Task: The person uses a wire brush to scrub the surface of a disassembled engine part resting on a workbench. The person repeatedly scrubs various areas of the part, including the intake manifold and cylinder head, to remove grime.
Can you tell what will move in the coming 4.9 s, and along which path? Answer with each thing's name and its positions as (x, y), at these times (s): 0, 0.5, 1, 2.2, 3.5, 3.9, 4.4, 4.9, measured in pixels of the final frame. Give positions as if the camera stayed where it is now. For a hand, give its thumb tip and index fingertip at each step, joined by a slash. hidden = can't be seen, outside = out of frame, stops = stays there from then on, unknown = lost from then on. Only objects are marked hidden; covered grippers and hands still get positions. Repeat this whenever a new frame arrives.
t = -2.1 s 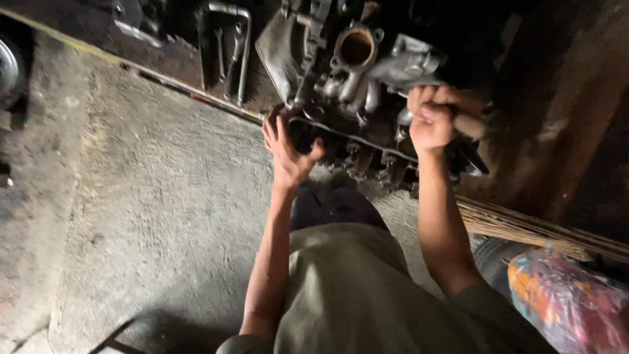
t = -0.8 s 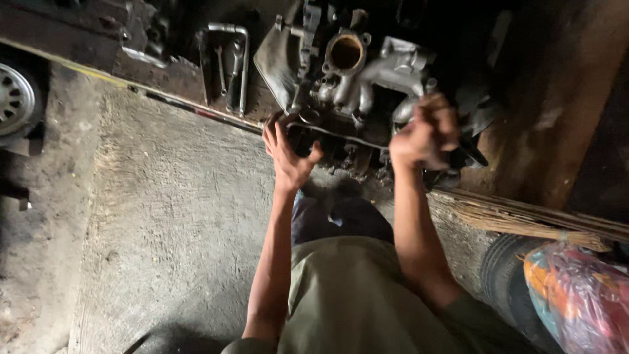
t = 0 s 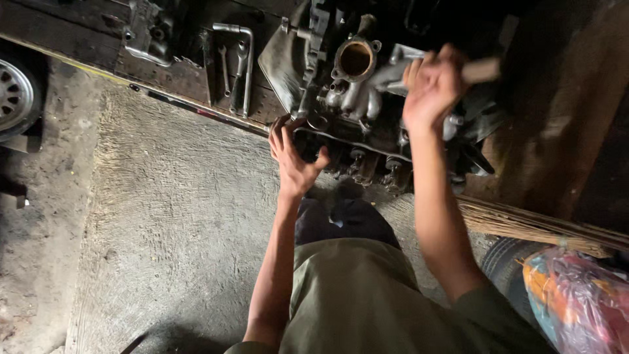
wire brush with wooden handle: (442, 76) (429, 28) (427, 29) (438, 34) (429, 33) (437, 28) (424, 52) (417, 26)
right hand: (429, 67)/(441, 78) (417, 9)/(429, 17) (420, 16)/(433, 9) (422, 16)/(437, 14) (415, 24)/(427, 26) (423, 12)/(439, 14) (409, 30)/(430, 26) (398, 10)/(412, 1)

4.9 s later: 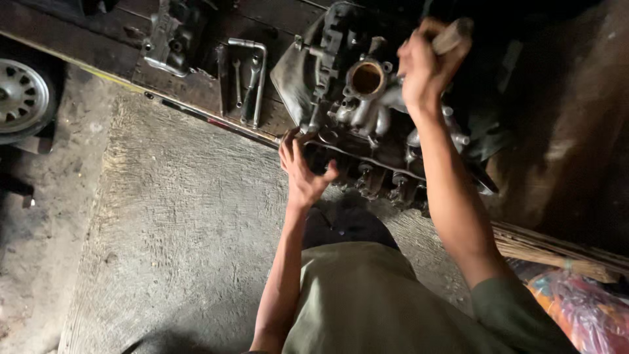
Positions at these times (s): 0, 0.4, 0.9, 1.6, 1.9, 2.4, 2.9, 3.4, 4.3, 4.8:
wire brush with wooden handle: (434, 49) (441, 38) (437, 61) (454, 93) (465, 89) (443, 127) (422, 141) (444, 140) (427, 138) (424, 143)
left hand: (334, 163)/(304, 132) (337, 164)/(302, 133) (336, 163)/(310, 133) (336, 162)/(304, 132) (337, 166)/(311, 134) (333, 166)/(309, 133) (343, 157)/(312, 121) (338, 154)/(309, 125) (352, 157)/(311, 131) (350, 157)/(310, 131)
right hand: (417, 33)/(431, 26) (419, 34)/(441, 23) (424, 49)/(438, 52) (441, 89)/(448, 94) (458, 69)/(463, 78) (426, 117)/(423, 106) (405, 124)/(405, 127) (418, 127)/(421, 118) (417, 135)/(415, 112) (414, 138)/(407, 121)

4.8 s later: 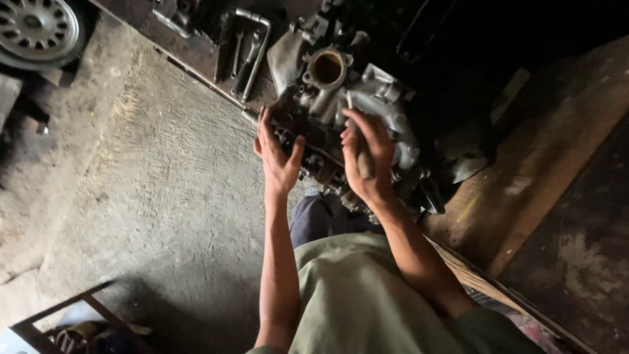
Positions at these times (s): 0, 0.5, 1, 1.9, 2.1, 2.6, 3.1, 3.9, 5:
wire brush with wooden handle: (358, 138) (356, 119) (352, 116) (331, 123) (332, 131) (328, 116) (321, 140) (323, 134) (358, 142)
left hand: (302, 140)/(267, 107) (300, 143)/(265, 110) (295, 137)/(259, 106) (291, 136)/(273, 106) (287, 134)/(276, 107) (276, 134)/(274, 112) (271, 136)/(278, 121) (270, 133)/(278, 126) (269, 132)/(276, 127)
right hand: (349, 130)/(346, 113) (348, 106)/(344, 113) (345, 107)/(340, 116) (324, 113)/(320, 122) (331, 119)/(323, 129) (318, 116)/(318, 118) (310, 134)/(309, 133) (318, 135)/(317, 137) (354, 138)/(346, 140)

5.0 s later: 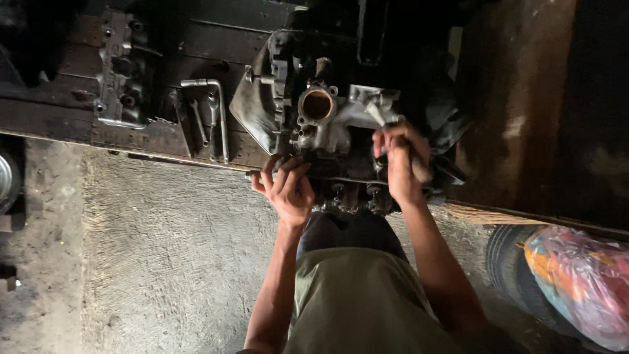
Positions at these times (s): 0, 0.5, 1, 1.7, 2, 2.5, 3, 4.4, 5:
wire brush with wooden handle: (398, 141) (384, 140) (410, 135) (380, 152) (355, 159) (381, 153) (456, 117) stops
left hand: (301, 172)/(307, 164) (299, 170)/(305, 165) (300, 169)/(305, 164) (297, 172)/(302, 168) (299, 170)/(307, 166) (297, 168)/(304, 166) (299, 169)/(305, 162) (312, 163)/(311, 154) (312, 160)/(312, 153)
right hand: (391, 139)/(386, 144) (377, 129)/(369, 138) (387, 140)/(386, 148) (365, 143)/(366, 145) (343, 157)/(351, 154) (373, 148)/(369, 158) (456, 112)/(451, 111) (450, 100)/(437, 107) (443, 96)/(439, 104)

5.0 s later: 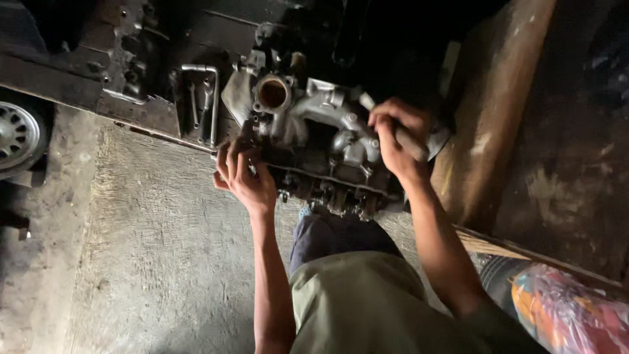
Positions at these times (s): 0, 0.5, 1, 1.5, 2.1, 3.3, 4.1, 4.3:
wire brush with wooden handle: (393, 128) (377, 122) (394, 126) (383, 131) (386, 132) (383, 131) (397, 118) (396, 115)
right hand: (379, 105)/(376, 112) (370, 105)/(366, 108) (383, 111)/(375, 119) (370, 119)/(367, 126) (373, 118)/(371, 126) (374, 118)/(369, 127) (385, 103)/(379, 113) (385, 103)/(377, 114)

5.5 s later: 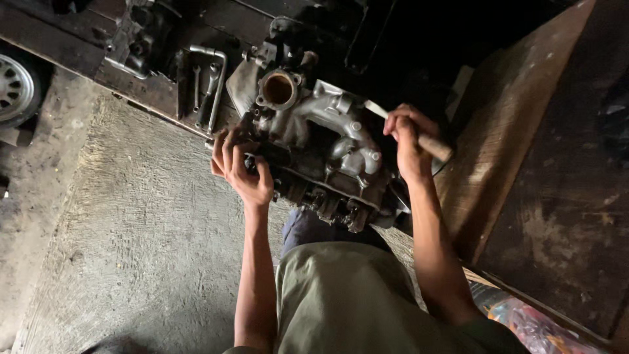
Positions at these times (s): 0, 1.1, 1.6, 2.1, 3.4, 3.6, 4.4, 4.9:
wire brush with wooden handle: (408, 130) (401, 124) (403, 137) (382, 144) (398, 137) (404, 139) (403, 131) (400, 140)
left hand: (262, 155)/(258, 144) (260, 156)/(253, 142) (258, 157)/(253, 142) (258, 155)/(253, 141) (258, 134)/(261, 115) (257, 129)/(263, 112) (260, 130)/(269, 115) (261, 132)/(270, 119)
right hand: (397, 116)/(389, 126) (386, 108)/(380, 109) (416, 147)/(407, 124) (382, 159)/(378, 129) (404, 143)/(401, 138) (408, 138)/(406, 132) (409, 134)/(406, 123) (402, 139)/(398, 131)

